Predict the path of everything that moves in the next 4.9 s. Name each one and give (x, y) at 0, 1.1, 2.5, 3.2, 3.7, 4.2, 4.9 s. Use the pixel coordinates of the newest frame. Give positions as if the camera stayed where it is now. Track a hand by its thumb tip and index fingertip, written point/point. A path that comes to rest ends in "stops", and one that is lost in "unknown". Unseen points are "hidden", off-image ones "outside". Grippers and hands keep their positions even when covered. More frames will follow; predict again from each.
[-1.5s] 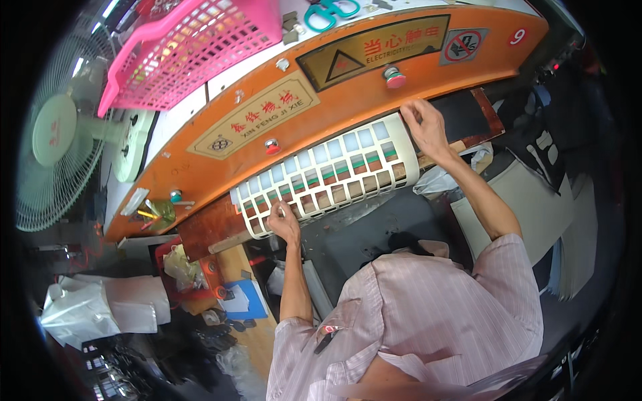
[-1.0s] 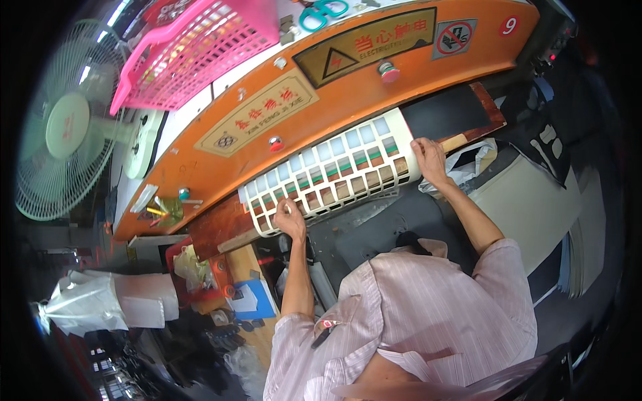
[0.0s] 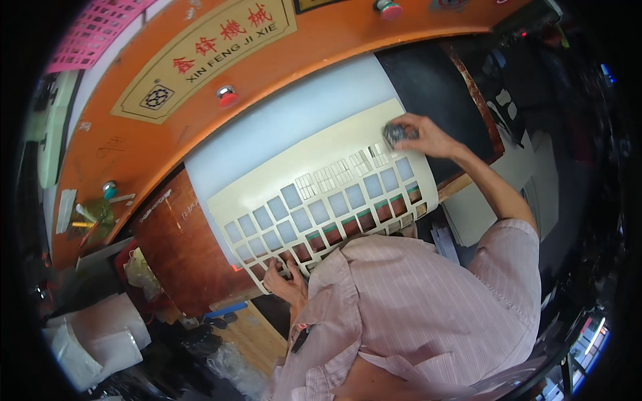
small dark rectangular cutting die: (395, 134) (219, 219) (212, 240) (212, 240) (212, 240) (217, 208) (244, 207)
cream sheet with rectangular cutouts: (323, 192) (315, 202) (329, 201) (340, 209) (324, 203) (326, 212) (326, 200)
sliding wooden press table with white cutting pad: (309, 167) (309, 167) (309, 167) (309, 167) (312, 181) (283, 198) (300, 186)
left hand: (286, 264)/(274, 260) (297, 253)/(291, 252) (281, 251)/(274, 247) (276, 250)/(272, 248) (287, 256)/(282, 254) (296, 268)/(291, 267) (289, 261)/(283, 259)
right hand: (396, 143)/(392, 123) (246, 212)/(223, 200) (494, 110)/(490, 98) (479, 193)/(472, 195) (379, 165)/(388, 146) (232, 211)/(234, 196) (267, 202)/(257, 183)

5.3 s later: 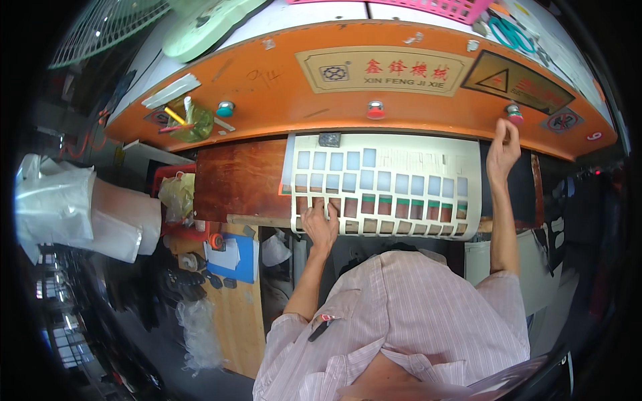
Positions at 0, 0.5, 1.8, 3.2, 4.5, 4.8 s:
small dark rectangular cutting die: (329, 139) hidden (324, 143) hidden (342, 142) (345, 140)
cream sheet with rectangular cutouts: (384, 178) (392, 179) (373, 195) (386, 180) (375, 186) (372, 198)
sliding wooden press table with white cutting pad: (373, 175) (371, 176) (371, 176) (371, 176) (366, 168) (362, 165)
left hand: (329, 204)/(324, 200) (326, 195)/(321, 195) (328, 231)/(325, 229) (325, 199)/(319, 196) (325, 219)/(321, 218) (325, 230)/(322, 230)
right hand: (499, 122)/(498, 121) (506, 197)/(504, 196) (328, 154)/(330, 150) (499, 136)/(498, 136) (344, 160)/(346, 140) (344, 156)/(346, 146)

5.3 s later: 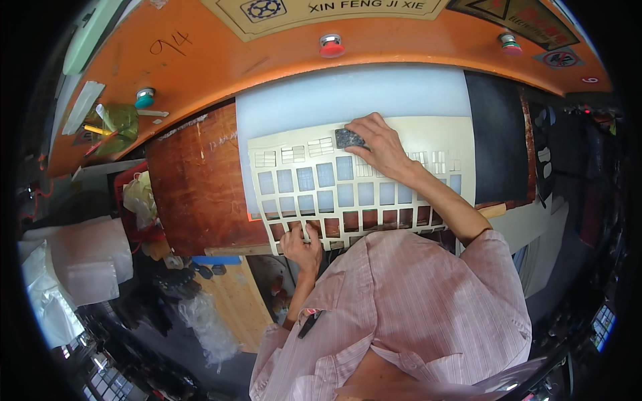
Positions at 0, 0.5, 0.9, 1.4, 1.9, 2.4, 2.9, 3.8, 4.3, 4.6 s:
small dark rectangular cutting die: (348, 138) (361, 130) (361, 130) (361, 130) (361, 130) (359, 142) (380, 152) (373, 152) (384, 145) (384, 145)
cream sheet with rectangular cutouts: (359, 180) (365, 169) (376, 167) (381, 185) (366, 167) (362, 187) (359, 192) (359, 194) (367, 178) (370, 177)
sliding wooden press table with white cutting pad: (348, 153) (357, 159) (378, 175) (386, 195) (364, 175) (352, 166) (350, 162) (350, 162) (363, 168) (369, 173)
left hand: (307, 225)/(303, 224) (303, 212)/(298, 210) (300, 198)/(294, 195) (300, 195)/(295, 193) (305, 202)/(301, 198) (306, 232)/(302, 230) (307, 235)/(302, 234) (307, 236)/(303, 234) (303, 220)/(298, 218) (301, 208)/(295, 207)
right hand: (351, 150)/(349, 127) (463, 118)/(466, 111) (536, 171)/(535, 165) (423, 193)/(429, 183) (372, 141)/(387, 118) (357, 149)/(362, 127) (371, 167)/(385, 135) (373, 165)/(373, 134) (478, 144)/(479, 136) (538, 186)/(534, 178)

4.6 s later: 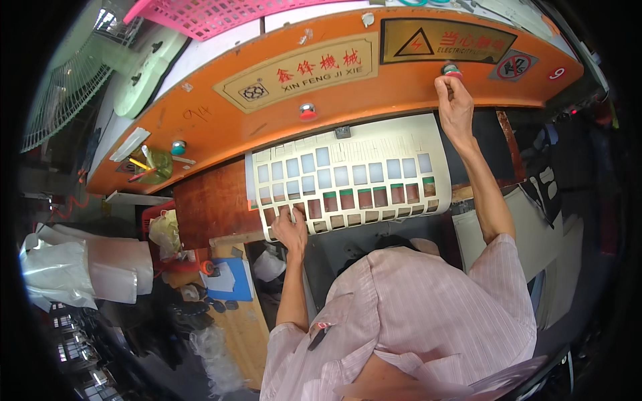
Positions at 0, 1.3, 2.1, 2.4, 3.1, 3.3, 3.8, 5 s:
small dark rectangular cutting die: (342, 132) (342, 132) (348, 132) (347, 131) (357, 127) hidden hidden (365, 111)
cream sheet with rectangular cutouts: (346, 173) (345, 179) (346, 199) (346, 190) (346, 171) (348, 170) (350, 174) (348, 198)
left hand: (295, 209)/(292, 211) (297, 220)/(293, 223) (300, 240)/(295, 241) (299, 234)/(297, 241) (292, 208)/(289, 211) (290, 202)/(288, 207) (290, 198)/(285, 201) (299, 240)/(295, 242)
right hand: (440, 84)/(439, 86) (368, 140)/(376, 118) (349, 152)/(345, 133) (348, 151)/(346, 131) (434, 79)/(435, 83) (448, 110)/(449, 112) (389, 186)/(391, 182) (372, 137)/(370, 117)

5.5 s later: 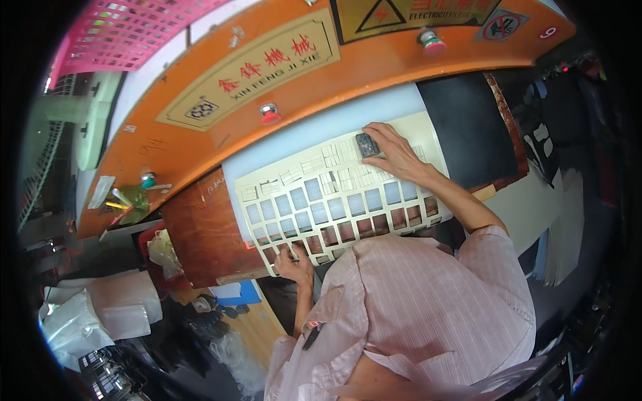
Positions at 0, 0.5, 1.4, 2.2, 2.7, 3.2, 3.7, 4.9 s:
small dark rectangular cutting die: (367, 145) (384, 177) hidden (363, 136) (381, 143) (389, 140) hidden (377, 138)
cream sheet with rectangular cutouts: (339, 190) (342, 181) (347, 199) (346, 201) (346, 202) (338, 185) (344, 177) (338, 187)
sliding wooden press table with white cutting pad: (331, 174) (338, 170) (338, 173) (338, 173) (338, 173) (337, 179) (370, 216) (333, 169)
left hand: (294, 245)/(292, 249) (287, 226)/(285, 227) (284, 218)/(281, 221) (297, 258)/(293, 259) (296, 256)/(291, 257) (290, 236)/(288, 240) (282, 220)/(279, 223) (293, 245)/(290, 246)
right hand: (367, 157)/(366, 130) (479, 132)/(476, 130) (421, 191)/(420, 186) (359, 152)/(360, 136) (379, 161)/(376, 133) (440, 119)/(438, 116) (469, 179)/(468, 172) (375, 153)/(372, 126)

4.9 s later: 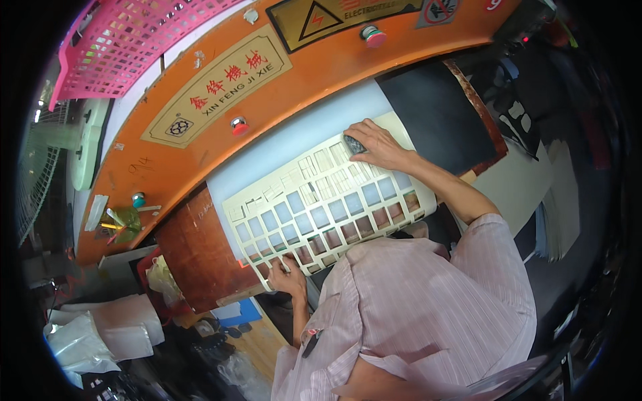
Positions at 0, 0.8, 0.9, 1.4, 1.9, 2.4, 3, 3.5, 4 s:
small dark rectangular cutting die: (354, 143) (375, 145) (371, 138) (387, 146) hidden hidden (371, 137) (395, 134) (389, 133)
cream sheet with rectangular cutouts: (323, 195) (333, 210) (329, 206) (322, 188) (326, 182) (332, 201) (327, 194) (335, 215) (331, 205)
sliding wooden press table with white cutting pad: (314, 178) (318, 175) (318, 175) (326, 190) (352, 212) (338, 203) (324, 178) (322, 168) (323, 175)
left hand: (284, 257)/(281, 258) (288, 269)/(285, 272) (287, 266)/(284, 268) (278, 245)/(276, 249) (269, 233)/(267, 238) (272, 234)/(269, 239) (283, 257)/(285, 261) (287, 272)/(284, 275) (286, 265)/(284, 267)
right hand: (354, 158)/(349, 131) (374, 159)/(368, 134) (377, 141)/(375, 120) (422, 105)/(420, 104) (444, 173)/(443, 169) (428, 181)/(426, 176) (372, 152)/(370, 124) (391, 144)/(389, 115) (395, 133)/(395, 112)

